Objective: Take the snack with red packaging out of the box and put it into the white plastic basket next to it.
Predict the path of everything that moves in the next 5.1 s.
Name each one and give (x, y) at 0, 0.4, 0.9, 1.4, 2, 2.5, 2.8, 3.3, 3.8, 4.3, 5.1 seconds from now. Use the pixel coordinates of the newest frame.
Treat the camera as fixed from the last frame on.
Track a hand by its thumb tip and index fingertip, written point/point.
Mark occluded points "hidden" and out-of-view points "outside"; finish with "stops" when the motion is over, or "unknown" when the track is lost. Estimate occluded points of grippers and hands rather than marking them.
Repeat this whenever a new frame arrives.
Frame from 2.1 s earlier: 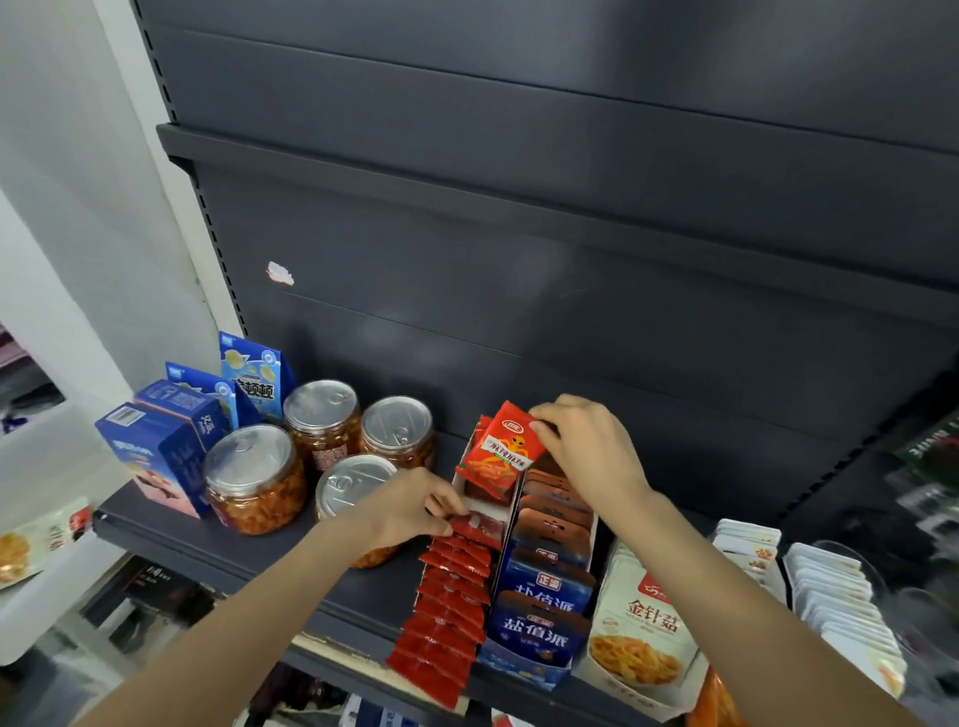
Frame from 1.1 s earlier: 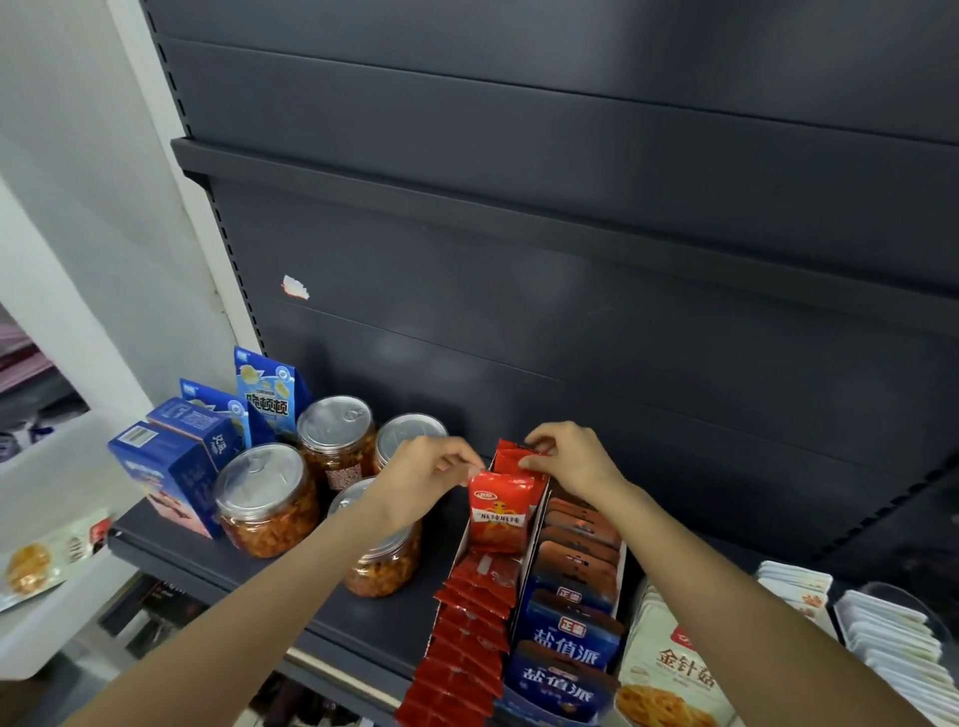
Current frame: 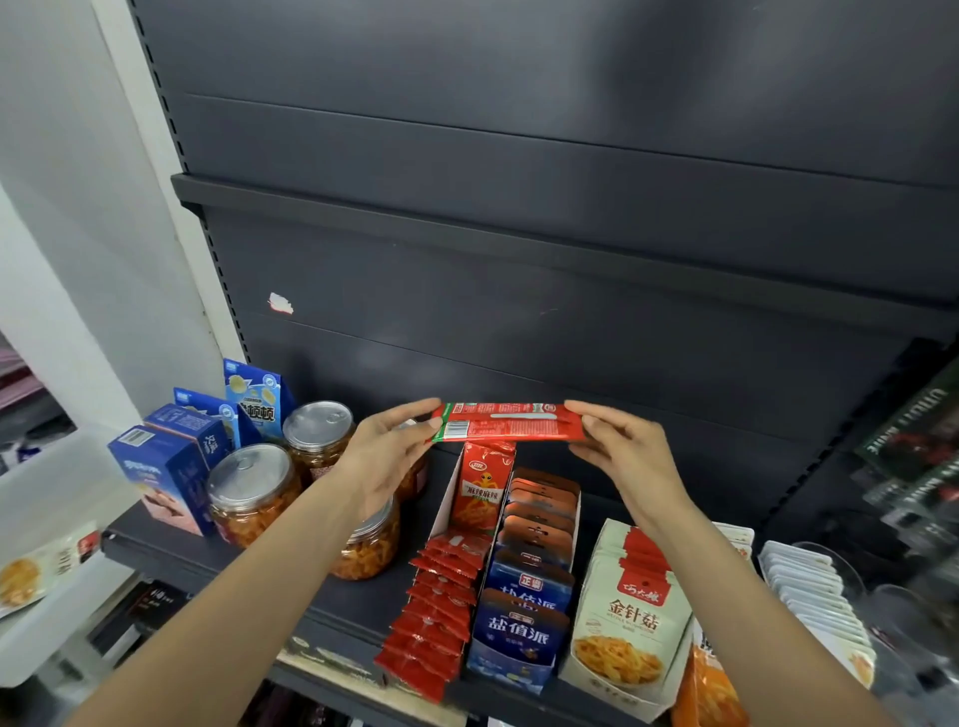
red snack packet: (508, 423) (500, 435) (497, 447) (484, 477) (476, 480) (475, 490) (475, 497) (475, 497) (475, 497) (475, 497) hidden
red snack packet: hidden hidden hidden (465, 544) (461, 516) (464, 494) (498, 438) (512, 426) (498, 419) (492, 453) (473, 497)
left hand: (437, 425)/(442, 403) (434, 438)/(438, 389) (428, 460)/(437, 451) (444, 540)/(449, 513) (444, 490)/(453, 491) (457, 441)/(463, 442) (439, 425)/(450, 453) (450, 432)/(456, 420) (439, 431)/(447, 379) (434, 466)/(453, 450) (432, 546)/(441, 542)
right hand: (583, 417)/(566, 400) (567, 438)/(564, 408) (563, 433)/(560, 427) (512, 449)/(512, 440) (501, 448)/(496, 443) (476, 460)/(472, 448) (532, 411)/(529, 410) (575, 420)/(559, 401) (561, 432)/(558, 400) (548, 435)/(534, 422) (492, 467)/(486, 450)

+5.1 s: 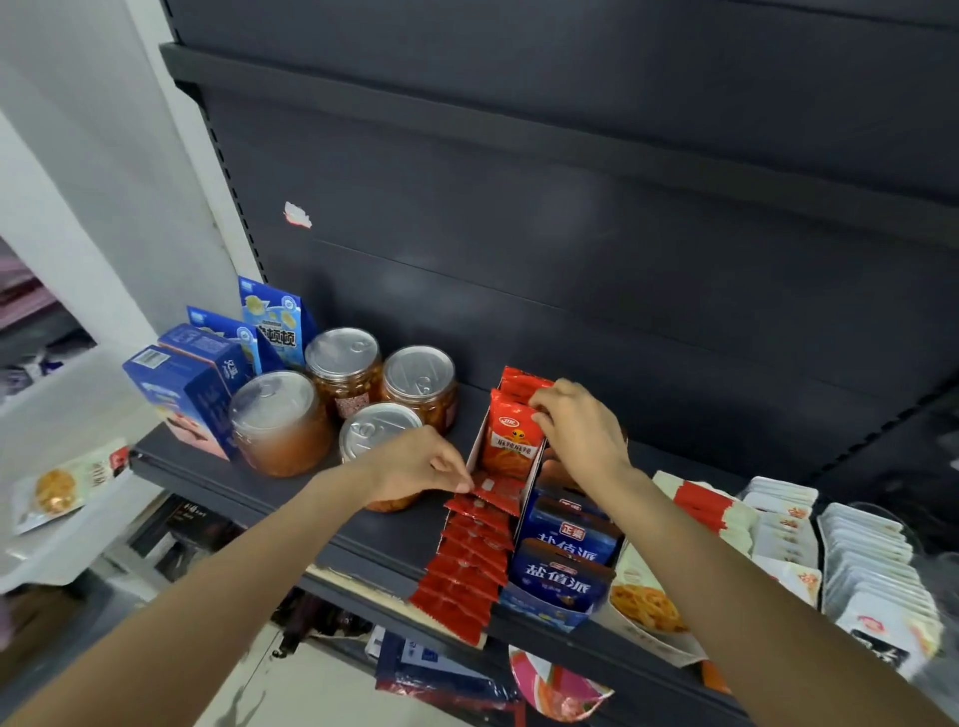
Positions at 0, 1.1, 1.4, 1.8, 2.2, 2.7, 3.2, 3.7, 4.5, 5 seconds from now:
red snack packet: (496, 492) (544, 362) (558, 374) (546, 383) (534, 395) (524, 440) (511, 440) (513, 446) (516, 456) (516, 456)
red snack packet: hidden (489, 508) (489, 508) (489, 508) (489, 508) (489, 508) (489, 508) (500, 450) (544, 384) (550, 395)
left hand: (467, 487)/(476, 483) (481, 360)/(491, 376) (472, 366)/(480, 344) (475, 385)/(481, 329) (447, 389)/(456, 367) (465, 444)/(466, 411) (479, 515)/(487, 480) (491, 417)/(487, 424) (484, 383)/(483, 346) (481, 393)/(482, 356)
right hand: (533, 408)/(527, 390) (606, 342)/(597, 333) (647, 365)/(623, 340) (616, 384)/(613, 355) (606, 391)/(593, 369) (559, 409)/(558, 392) (535, 408)/(529, 381) (509, 424)/(502, 403) (624, 376)/(604, 360) (632, 380)/(605, 365)

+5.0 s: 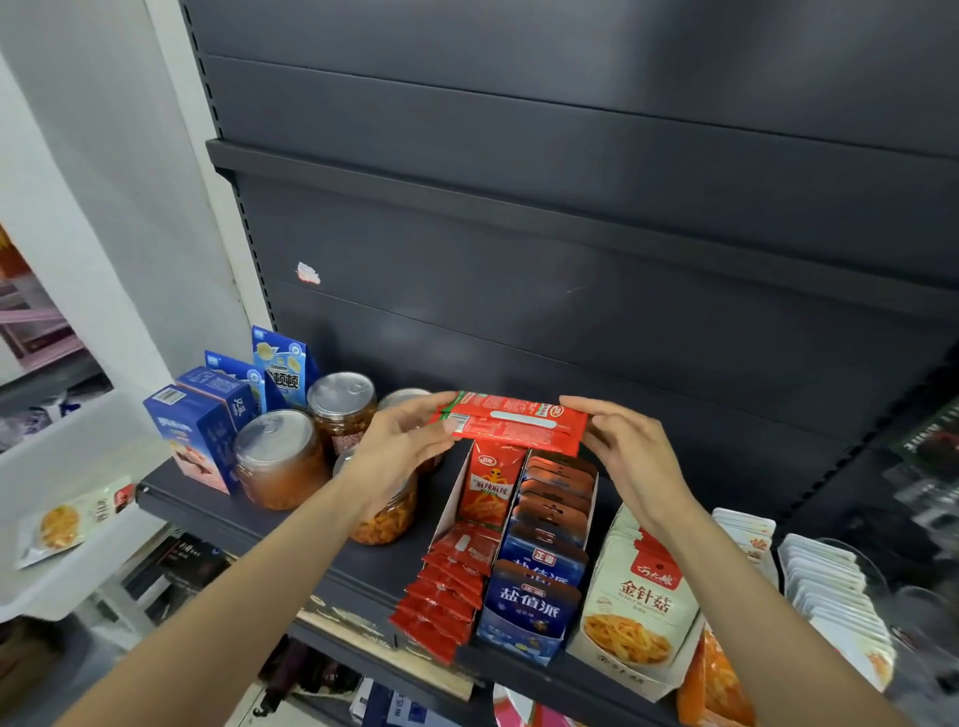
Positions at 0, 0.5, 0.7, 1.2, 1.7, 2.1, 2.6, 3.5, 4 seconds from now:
red snack packet: (514, 423) (499, 473) (485, 483) (484, 480) (485, 490) (486, 499) (486, 499) (486, 499) hidden
red snack packet: hidden hidden hidden (471, 545) (476, 498) (505, 434) (529, 421) (506, 448) (489, 485)
left hand: (458, 424)/(461, 393) (458, 474)/(460, 463) (458, 490)/(464, 476) (458, 542)/(471, 514) (474, 450)/(475, 457) (449, 408)/(463, 434) (458, 413)/(466, 397) (441, 446)/(454, 445) (449, 480)/(465, 459)
right hand: (589, 412)/(564, 399) (537, 443)/(538, 439) (512, 455)/(502, 444) (515, 447)/(509, 424) (489, 474)/(484, 461) (553, 407)/(550, 404) (601, 414)/(579, 401) (573, 436)/(568, 430) (505, 452)/(502, 440)

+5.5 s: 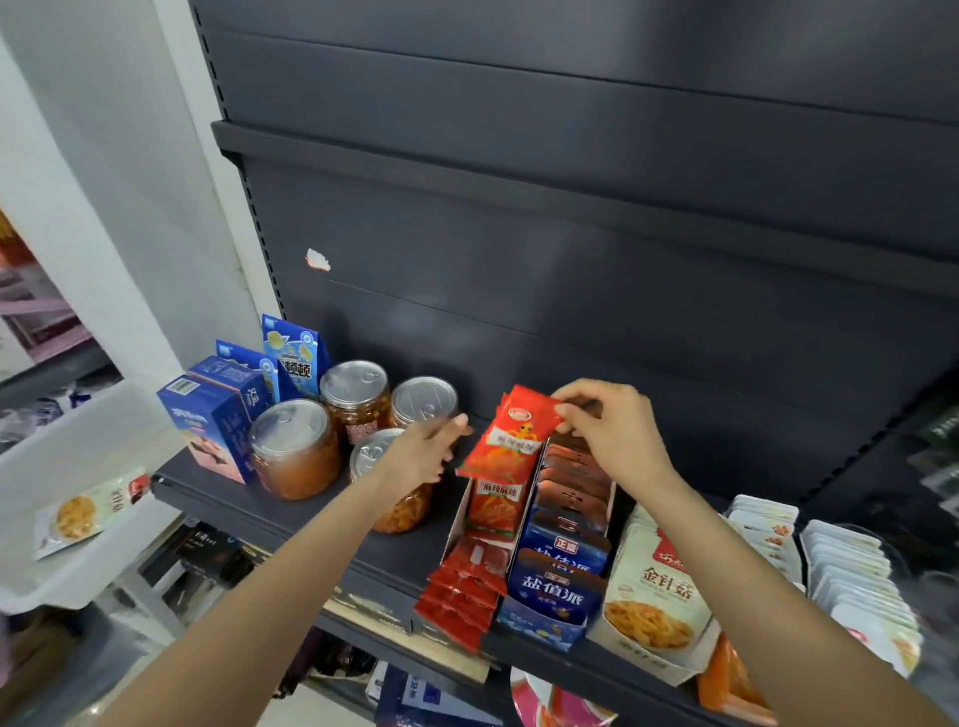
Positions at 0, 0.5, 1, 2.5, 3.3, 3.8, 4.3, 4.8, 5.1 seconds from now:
red snack packet: (511, 436) (526, 415) (500, 411) (502, 486) (492, 494) (486, 501) (486, 501) (486, 501) hidden
red snack packet: (478, 559) (478, 559) (478, 559) (478, 559) (506, 475) (496, 439) (455, 464) (469, 503) (473, 500)
left hand: (464, 411)/(473, 429) (459, 421)/(465, 395) (433, 412)/(444, 374) (473, 561)/(492, 520) (453, 422)/(464, 442) (443, 438)/(452, 422) (421, 449)/(437, 406) (450, 478)/(473, 453) (459, 492)/(483, 462)
right hand: (559, 402)/(548, 398) (598, 404)/(580, 390) (579, 415)/(567, 388) (521, 453)/(518, 419) (554, 425)/(546, 420) (584, 416)/(562, 401) (561, 475)/(540, 445) (539, 475)/(539, 462) (516, 473)/(517, 463)

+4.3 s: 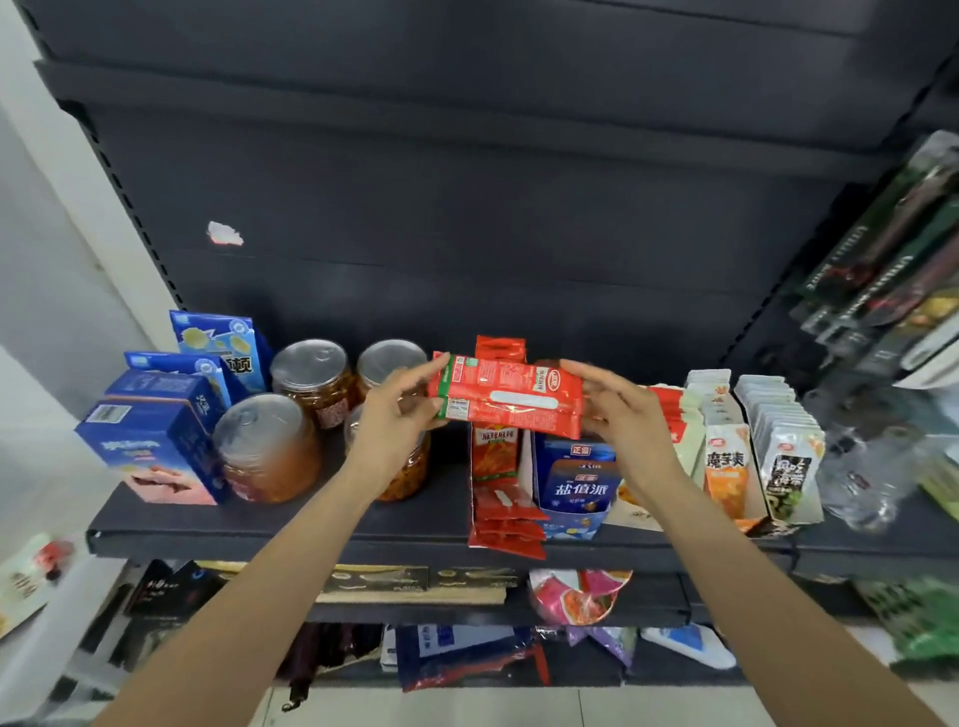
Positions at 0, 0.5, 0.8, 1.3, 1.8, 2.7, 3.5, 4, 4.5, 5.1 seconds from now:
red snack packet: (506, 396) (524, 428) (505, 432) (507, 435) (507, 464) (507, 464) (507, 464) hidden hidden hidden
red snack packet: hidden hidden (507, 499) (507, 499) (510, 486) (536, 411) (536, 420) (509, 438) (502, 437) (503, 429)
red snack packet: hidden hidden hidden hidden hidden (507, 515) (507, 515) (507, 515) (507, 515) (502, 473)
left hand: (439, 401)/(446, 354) (460, 425)/(471, 397) (469, 436)/(480, 403) (498, 467)/(493, 425) (504, 480)/(512, 470) (474, 419)/(487, 407) (457, 430)/(474, 411) (469, 437)/(471, 400) (490, 467)/(480, 434) (495, 463)/(500, 457)
right hand: (585, 385)/(564, 363) (558, 392)/(551, 383) (520, 402)/(515, 395) (523, 398)/(524, 378) (564, 465)/(559, 418) (616, 386)/(598, 372) (603, 405)/(585, 388) (536, 391)/(528, 378) (523, 405)/(518, 396) (521, 408)/(513, 382)

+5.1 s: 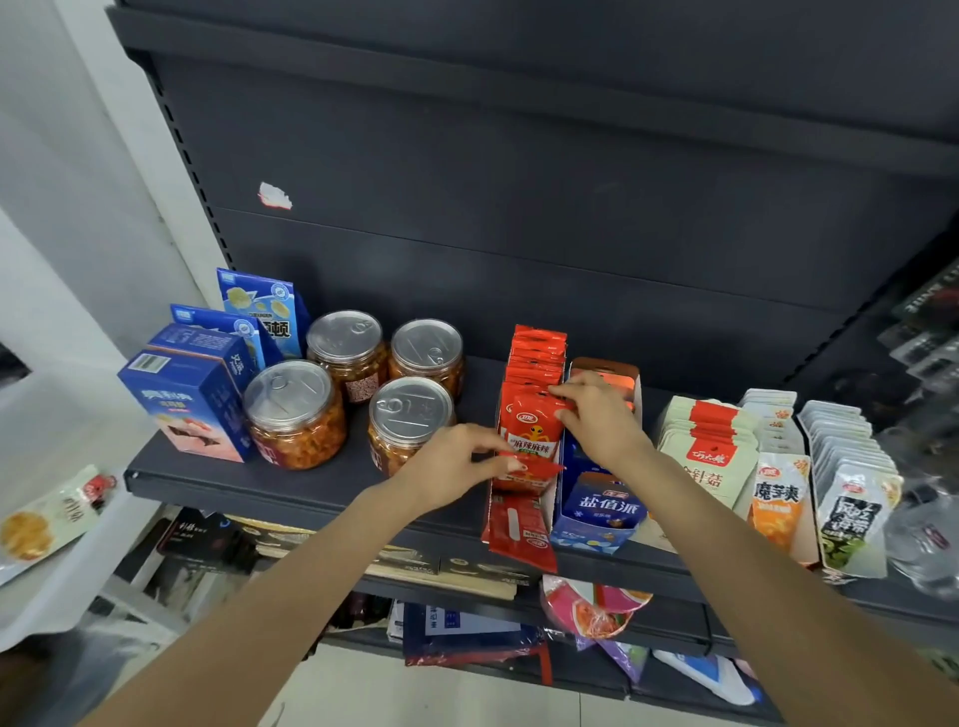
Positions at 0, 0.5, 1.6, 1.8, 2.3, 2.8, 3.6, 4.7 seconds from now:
red snack packet: (530, 427) hidden (517, 479) (517, 479) hidden hidden hidden hidden
red snack packet: (524, 474) (532, 448) (559, 434) (569, 439) (539, 458) (530, 441) (538, 475) (538, 475)
red snack packet: (518, 531) (518, 531) (518, 531) (518, 531) (523, 536) (520, 493) (503, 382) (516, 399)
left hand: (518, 463)/(524, 456) (516, 400)/(522, 411) (476, 430)/(486, 379) (480, 433)/(498, 416) (506, 566)/(521, 518) (499, 484)/(508, 480) (442, 375)/(448, 364) (446, 397)/(454, 387)
right hand: (553, 407)/(548, 378) (554, 407)/(545, 393) (650, 447)/(629, 416) (645, 438)/(630, 417) (586, 425)/(570, 418) (560, 406)/(555, 410) (578, 383)/(567, 392) (589, 395)/(575, 395)

